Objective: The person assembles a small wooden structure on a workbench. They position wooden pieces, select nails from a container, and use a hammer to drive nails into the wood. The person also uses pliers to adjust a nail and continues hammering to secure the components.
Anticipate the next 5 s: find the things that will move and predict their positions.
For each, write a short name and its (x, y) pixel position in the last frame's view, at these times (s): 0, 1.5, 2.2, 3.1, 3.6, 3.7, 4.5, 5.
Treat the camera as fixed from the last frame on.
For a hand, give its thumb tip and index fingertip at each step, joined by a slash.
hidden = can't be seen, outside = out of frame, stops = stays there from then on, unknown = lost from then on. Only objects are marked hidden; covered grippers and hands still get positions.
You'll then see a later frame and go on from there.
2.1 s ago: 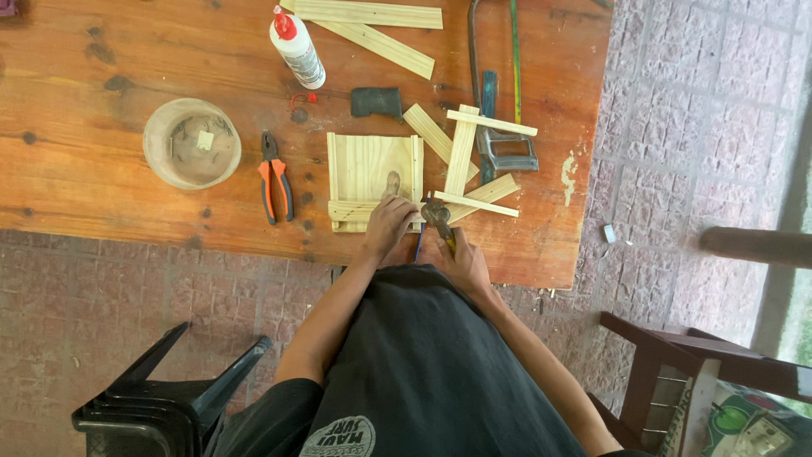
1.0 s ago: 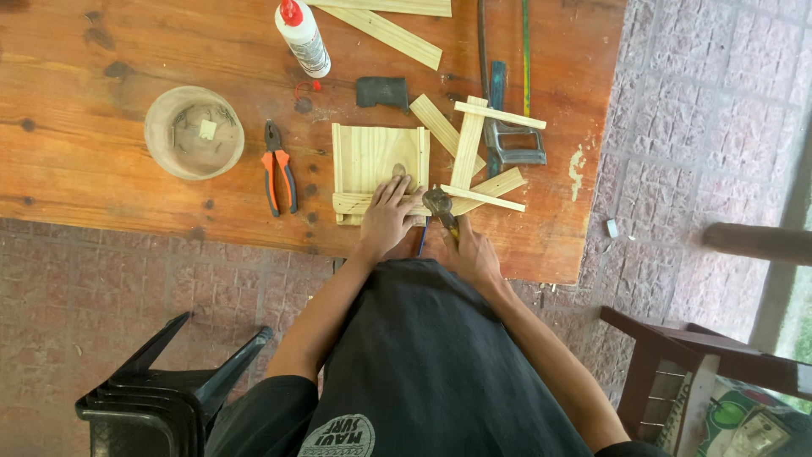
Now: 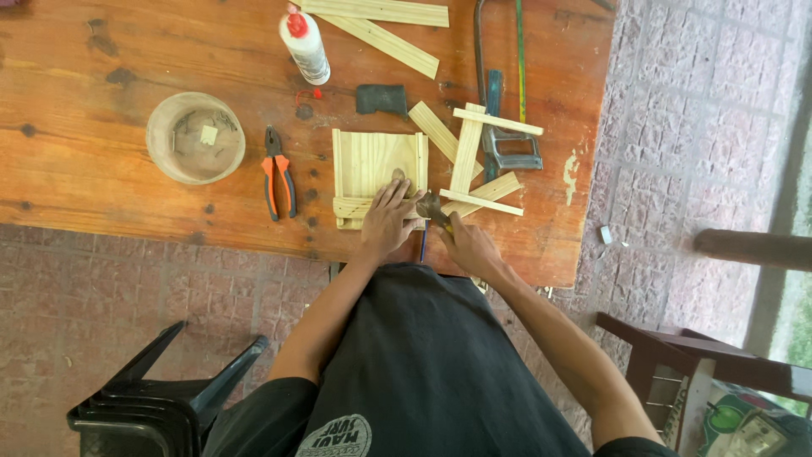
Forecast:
hammer with yellow handle: (439, 217) (442, 209) (442, 202) (437, 210) (440, 207) (447, 206) (459, 215) (454, 212)
right hand: (438, 236)/(449, 229) (440, 218)/(450, 214) (435, 213)/(448, 208) (435, 227)/(446, 216) (437, 222)/(448, 211) (441, 220)/(454, 209) (445, 218)/(455, 227) (443, 218)/(458, 226)

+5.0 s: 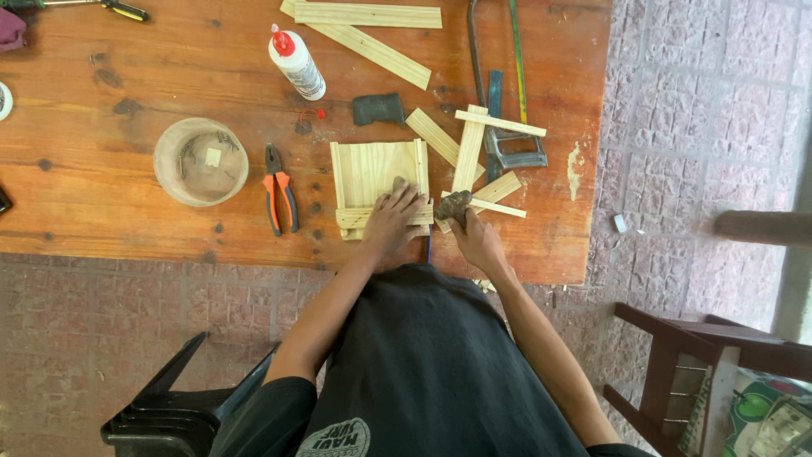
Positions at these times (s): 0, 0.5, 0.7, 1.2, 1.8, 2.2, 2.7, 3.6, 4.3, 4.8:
hammer with yellow handle: (458, 216) (444, 215) (439, 216) (437, 217) (439, 211) (438, 213) (440, 216) (440, 212) (441, 219) (421, 234)
right hand: (447, 223)/(463, 229) (435, 225)/(452, 224) (430, 228)/(447, 224) (430, 229)/(446, 224) (431, 222)/(448, 215) (433, 227)/(444, 210) (433, 227)/(450, 222) (429, 224)/(450, 221) (433, 231)/(450, 221) (416, 249)/(432, 239)

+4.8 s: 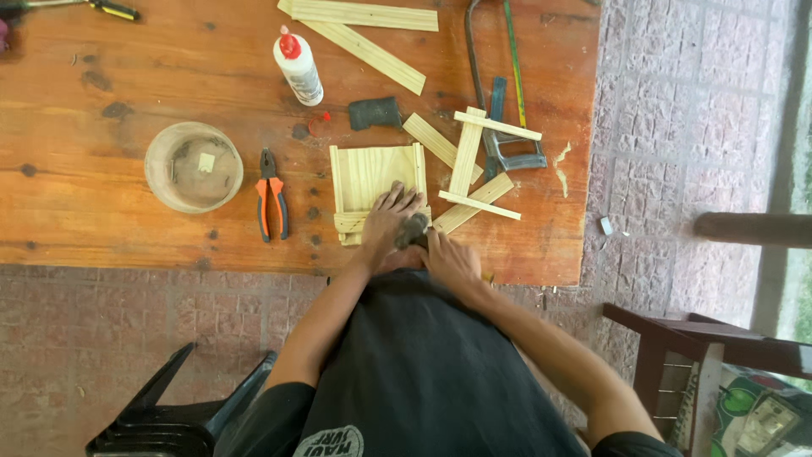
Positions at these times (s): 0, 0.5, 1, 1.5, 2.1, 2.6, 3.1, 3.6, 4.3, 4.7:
hammer with yellow handle: (420, 237) (418, 235) (416, 239) (438, 223) (441, 221) (439, 214) (436, 218) (439, 222) (439, 222) (471, 227)
right hand: (415, 252)/(430, 242) (413, 246)/(423, 238) (409, 248)/(420, 242) (427, 228)/(440, 231) (432, 230)/(445, 231) (432, 223)/(447, 224) (426, 229)/(443, 228) (427, 230)/(442, 230) (427, 230)/(442, 231) (459, 232)/(470, 234)

